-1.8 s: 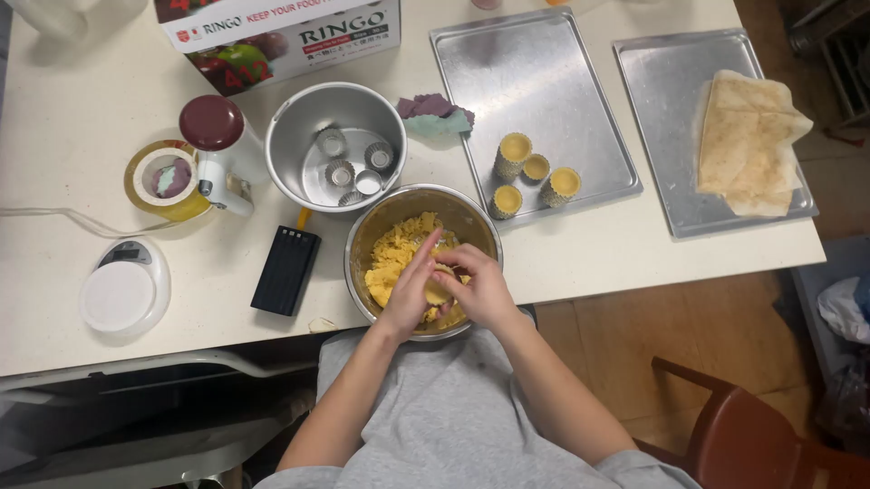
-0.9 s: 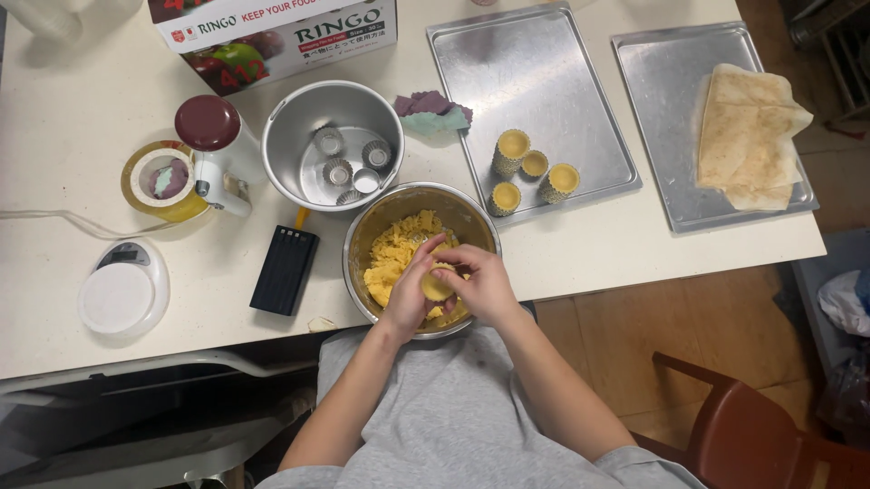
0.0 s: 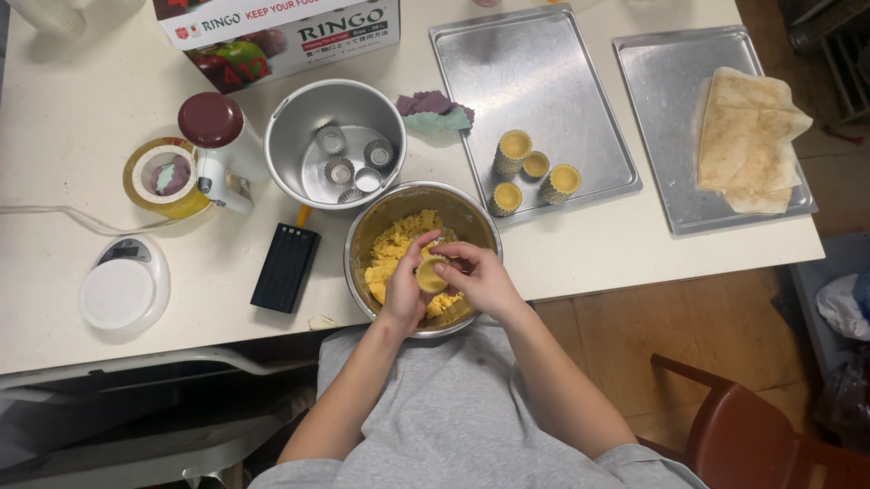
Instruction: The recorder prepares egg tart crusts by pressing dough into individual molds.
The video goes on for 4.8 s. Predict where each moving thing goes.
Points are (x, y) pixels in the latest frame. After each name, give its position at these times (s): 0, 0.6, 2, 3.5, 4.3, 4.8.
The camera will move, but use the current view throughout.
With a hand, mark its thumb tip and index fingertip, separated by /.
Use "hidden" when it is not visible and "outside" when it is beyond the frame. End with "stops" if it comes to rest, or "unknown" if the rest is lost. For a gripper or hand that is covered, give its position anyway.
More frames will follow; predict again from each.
left hand: (417, 257)/(439, 234) (434, 260)/(454, 247) (430, 253)/(440, 227) (418, 252)/(427, 224) (426, 252)/(438, 230) (411, 245)/(432, 224)

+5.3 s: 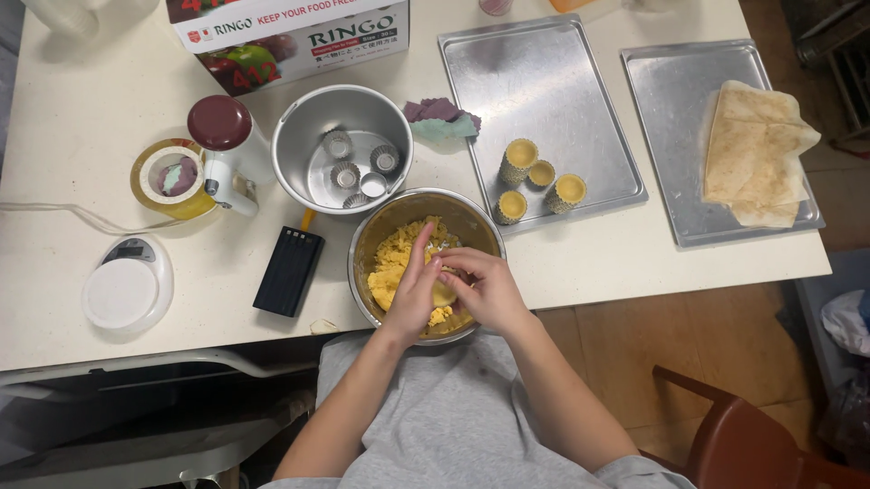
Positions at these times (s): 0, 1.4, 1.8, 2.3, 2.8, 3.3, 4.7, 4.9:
dough-lined fluted tart mold: (442, 288) (423, 278) (434, 281) (436, 285) (419, 278) (429, 283) (517, 201) (515, 200)
left hand: (433, 260)/(429, 225) (383, 239)/(413, 206) (390, 252)/(419, 209) (394, 258)/(428, 222) (371, 245)/(422, 220) (385, 252)/(430, 225) (415, 276)/(411, 256) (421, 278)/(416, 259)
right hand: (442, 276)/(437, 267) (460, 276)/(460, 239) (445, 277)/(453, 244) (440, 269)/(452, 248) (485, 261)/(471, 256) (454, 279)/(467, 219) (509, 218)/(526, 175) (508, 216)/(520, 174)

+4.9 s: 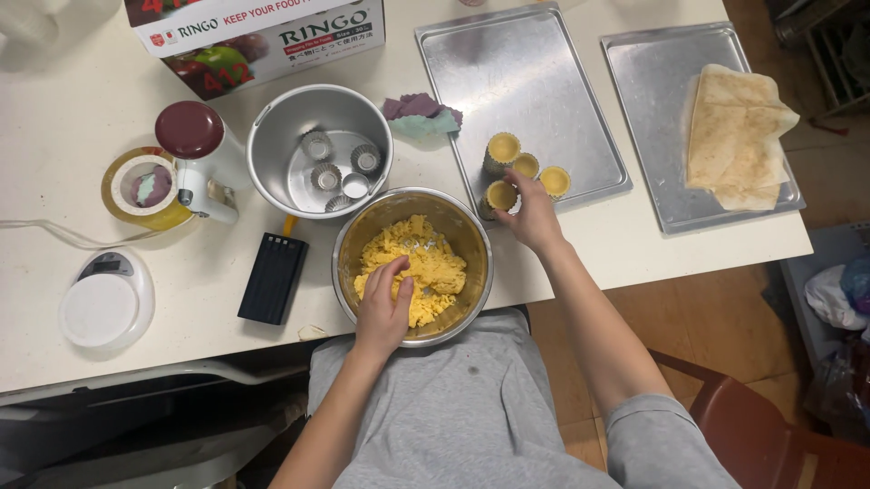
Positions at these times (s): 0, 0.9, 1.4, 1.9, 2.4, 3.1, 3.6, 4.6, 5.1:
yellow dough ball: hidden hidden (429, 276) (437, 280) (433, 258) (422, 255) (429, 261) (425, 265) (447, 266)
left hand: (409, 279)/(404, 260) (427, 282)/(409, 241) (450, 285)/(443, 256) (447, 284)/(437, 277) (433, 255)/(430, 239) (423, 236)/(421, 223) (422, 243)/(421, 211) (416, 241)/(410, 210) (463, 251)/(459, 232)
right hand: (496, 212)/(506, 169) (491, 213)/(512, 168) (483, 235)/(498, 203) (444, 261)/(437, 239) (448, 236)/(419, 235) (468, 232)/(432, 226) (432, 245)/(418, 237) (434, 236)/(411, 227) (486, 231)/(430, 229)

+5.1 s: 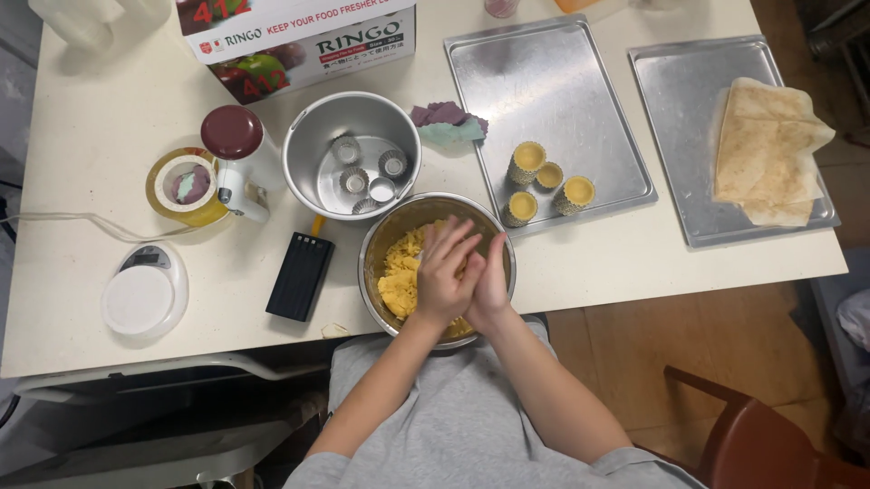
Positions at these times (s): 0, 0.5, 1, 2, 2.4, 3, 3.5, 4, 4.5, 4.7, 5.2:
yellow dough ball: (465, 270) (459, 267) (476, 278) (464, 278) (460, 267) (464, 271) (458, 257) (455, 266) (490, 257) (460, 267) (483, 274)
left hand: (482, 256)/(478, 237) (459, 250)/(460, 222) (484, 281)/(476, 232) (482, 267)/(480, 244) (451, 261)/(463, 218) (455, 251)/(454, 223) (435, 252)/(444, 212) (457, 251)/(450, 255) (449, 254)/(441, 244) (448, 241)/(449, 207) (484, 288)/(479, 219)
right hand: (504, 237)/(449, 234) (463, 246)/(445, 237) (482, 238)/(457, 223) (513, 232)/(462, 218) (462, 239)/(452, 221) (506, 239)/(477, 206) (445, 251)/(442, 227) (462, 243)/(443, 237) (482, 237)/(474, 265) (472, 248)/(438, 241) (500, 218)/(465, 200)

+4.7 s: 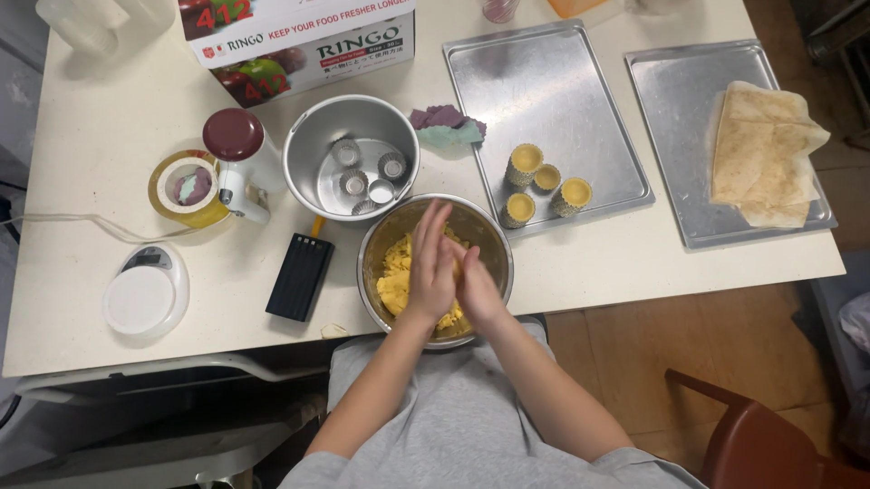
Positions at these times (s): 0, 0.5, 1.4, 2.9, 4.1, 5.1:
yellow dough ball: (458, 268) (481, 274) (443, 257) (452, 259) (456, 272) (490, 279)
left hand: (446, 242)/(448, 208) (481, 287)/(476, 220) (425, 228)/(449, 233) (451, 260)/(461, 228) (462, 270)/(457, 215) (342, 175)/(339, 171)
right hand: (470, 249)/(437, 243) (498, 219)/(464, 202) (491, 238)/(476, 212) (465, 225)/(435, 215) (467, 228)/(435, 221) (486, 250)/(480, 238)

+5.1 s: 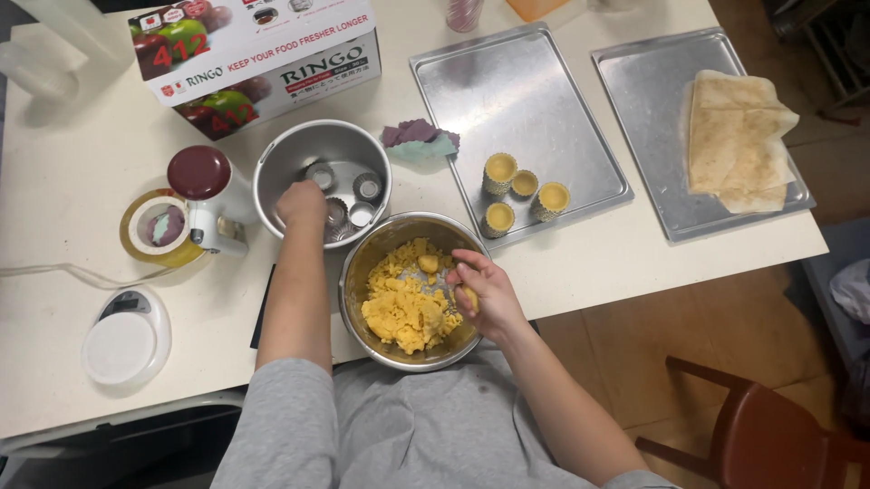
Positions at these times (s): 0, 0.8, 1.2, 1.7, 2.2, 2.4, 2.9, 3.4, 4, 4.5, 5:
yellow dough ball: (469, 295) (455, 300) (456, 306) (435, 288) (430, 286) (425, 286) (423, 280) (421, 276) (428, 274) stops
fluted metal tart mold: (333, 212) (330, 221) (320, 193) (415, 290) (415, 284) (415, 288) (417, 284) (417, 284) (426, 282) stops
left hand: (315, 201)/(312, 197) (319, 213)/(317, 207) (308, 194)/(305, 194) (412, 285)/(408, 286) (424, 293)/(420, 268) (428, 286)/(429, 271) (429, 278)/(425, 269) (421, 283)/(410, 265) (423, 278)/(417, 266) (420, 278)/(416, 277) (422, 276)/(421, 277)
right hand: (462, 266)/(455, 255) (440, 292)/(434, 290) (438, 314)/(444, 314) (428, 299)/(428, 272) (432, 299)/(429, 276) (437, 302)/(443, 269) (433, 288)/(432, 265) (429, 280)/(424, 270) (430, 276)/(427, 267) stops

